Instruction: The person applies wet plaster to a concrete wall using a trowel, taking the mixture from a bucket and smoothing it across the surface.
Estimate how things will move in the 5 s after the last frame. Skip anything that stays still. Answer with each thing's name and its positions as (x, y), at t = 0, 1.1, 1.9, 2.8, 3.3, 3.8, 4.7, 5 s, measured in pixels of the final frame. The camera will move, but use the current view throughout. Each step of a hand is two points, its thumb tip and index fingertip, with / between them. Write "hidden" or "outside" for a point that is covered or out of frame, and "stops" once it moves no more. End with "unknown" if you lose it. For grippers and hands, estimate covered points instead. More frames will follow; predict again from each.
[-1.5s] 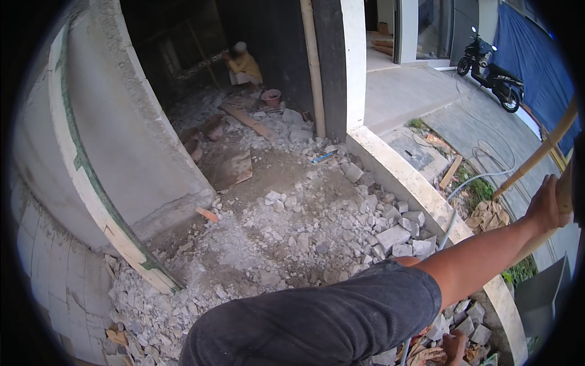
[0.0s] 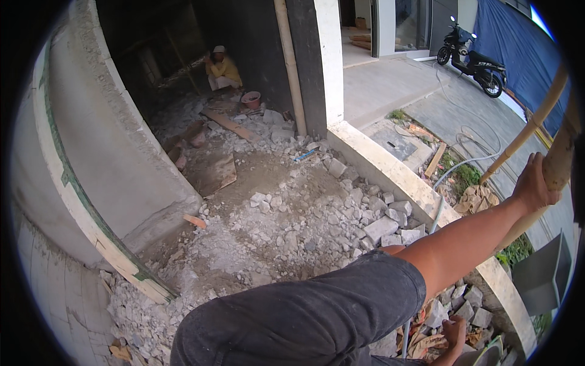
left hand: (554, 195)/(542, 160) (545, 187)/(539, 159) (547, 181)/(544, 163) stops
right hand: (447, 323)/(452, 319) (439, 315)/(446, 311) (444, 321)/(444, 321) (441, 321)/(441, 321) stops

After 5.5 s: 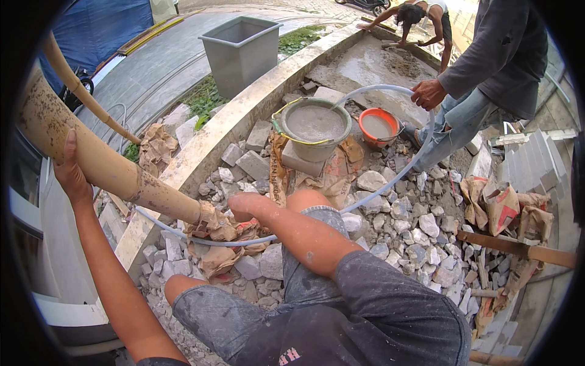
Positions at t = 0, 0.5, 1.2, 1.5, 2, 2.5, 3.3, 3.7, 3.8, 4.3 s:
left hand: (73, 134)/(69, 127) (72, 135)/(69, 128) (72, 135)/(69, 127) (71, 135)/(68, 127) (73, 135)/(68, 127) (72, 134)/(68, 127) (72, 134)/(68, 127) (72, 134)/(69, 126) (71, 135)/(68, 128) (63, 148)/(68, 138)
right hand: (240, 214)/(242, 213) (241, 216)/(242, 215) (241, 215)/(241, 216) (241, 216)/(241, 216) (240, 216)/(241, 216) (241, 217)/(241, 216) (241, 218)/(241, 217) (241, 201)/(241, 193) (250, 180)/(251, 168) (318, 123)/(326, 121)

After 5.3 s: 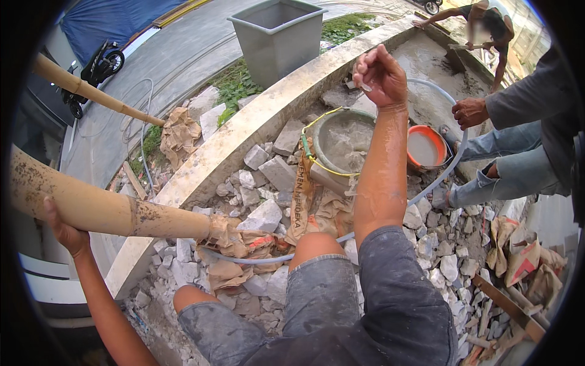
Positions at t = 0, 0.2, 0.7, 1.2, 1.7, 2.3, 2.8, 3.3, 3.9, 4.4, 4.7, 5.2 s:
light blue water hose: (347, 237) (347, 237) (380, 216) (374, 220) (397, 217) (436, 281) (405, 288) (420, 234) (304, 282) (319, 285) (317, 288) (322, 296)
left hand: (48, 205)/(57, 184) (47, 206)/(56, 186) (45, 202)/(55, 184) (41, 201)/(54, 181) (43, 201)/(54, 183) (49, 187)/(57, 169) (54, 180)/(59, 162) (51, 182)/(59, 166) (52, 188)/(58, 170) (50, 192)/(57, 173) (51, 190)/(55, 172) (51, 188)/(53, 170)
right hand: (380, 52)/(365, 64) (406, 104)/(415, 107) (401, 155)/(422, 153) (398, 169)/(415, 170) (433, 136)/(431, 131) (454, 252)/(452, 240) (413, 232)/(421, 219) (363, 177)/(371, 167) (346, 157)/(346, 149) (349, 155)/(350, 147) (367, 153)/(368, 144) (392, 152)/(392, 143)

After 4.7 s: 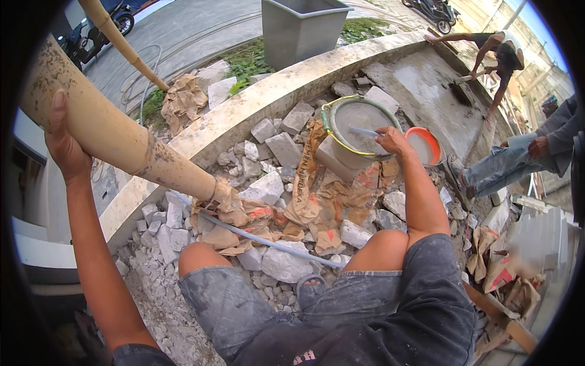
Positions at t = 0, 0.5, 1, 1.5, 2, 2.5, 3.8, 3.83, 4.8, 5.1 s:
light blue water hose: (320, 260) (327, 264) (317, 255) (312, 251) (326, 261) (326, 261) (396, 266) (395, 266) (350, 273) (350, 273)
left hand: (60, 99)/(69, 85) (63, 94)/(69, 79) (69, 79)/(71, 74) (76, 75)/(76, 70) (63, 96)/(73, 84) (61, 98)/(69, 84) (43, 132)/(51, 117) (43, 133)/(50, 118) (41, 133)/(48, 114) (51, 108)/(62, 90)
right hand: (377, 139)/(377, 132) (400, 141)/(400, 134) (403, 140)/(403, 133) (395, 143)/(395, 138) (390, 149)/(391, 143) (388, 146)/(388, 141) (447, 170)/(447, 170) (445, 169)/(446, 170) (405, 129)/(410, 126) (332, 121)/(338, 112)

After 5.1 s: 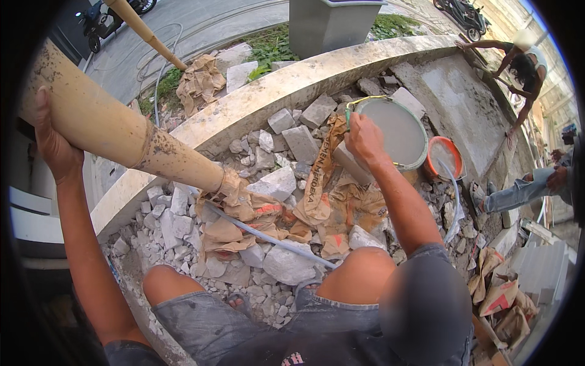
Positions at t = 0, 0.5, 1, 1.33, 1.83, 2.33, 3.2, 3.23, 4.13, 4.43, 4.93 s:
green bucket with yellow handle: (390, 134) (370, 148) (369, 145) (275, 263) (140, 316) (88, 291) (76, 300) (73, 299) (76, 330) (75, 335) (76, 339)
left hand: (40, 107)/(53, 86) (79, 125)/(70, 109) outside unknown
right hand: (349, 126)/(356, 117) (355, 139)/(364, 140) (394, 115)/(404, 128) (315, 200)/(335, 225) (118, 306)/(118, 320) (66, 275)/(65, 280) (64, 291)/(63, 292) (63, 293)/(62, 294) (68, 325)/(68, 326) unknown

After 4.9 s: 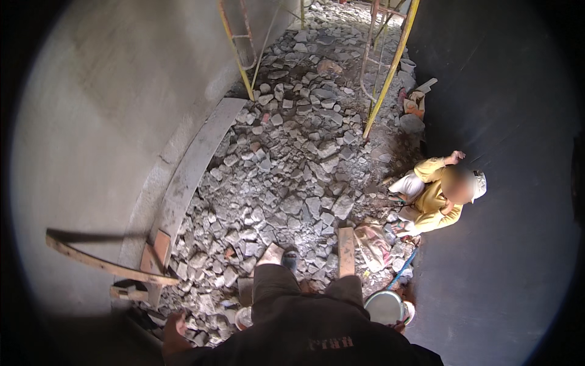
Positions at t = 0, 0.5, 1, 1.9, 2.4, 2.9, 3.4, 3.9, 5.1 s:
green bucket with yellow handle: (384, 309) (365, 244) (346, 173) (331, 92) (336, 64) (340, 46) (345, 37) (352, 26) (371, 11)
left hand: (176, 299)/(177, 304) (198, 96)/(194, 91) (229, 176)/(223, 179) (256, 59)/(252, 61) (255, 51)/(251, 57) (295, 15)/(293, 17) (296, 20)/(292, 24) (311, 11)/(312, 15) outside
right hand: (396, 316)/(396, 318) (381, 253)/(381, 258) (359, 182)/(361, 184) (339, 95)/(339, 93) (343, 64)/(343, 63) (347, 45)/(346, 43) (350, 35)/(349, 33) (357, 24)/(356, 22) (375, 11)/(374, 10)

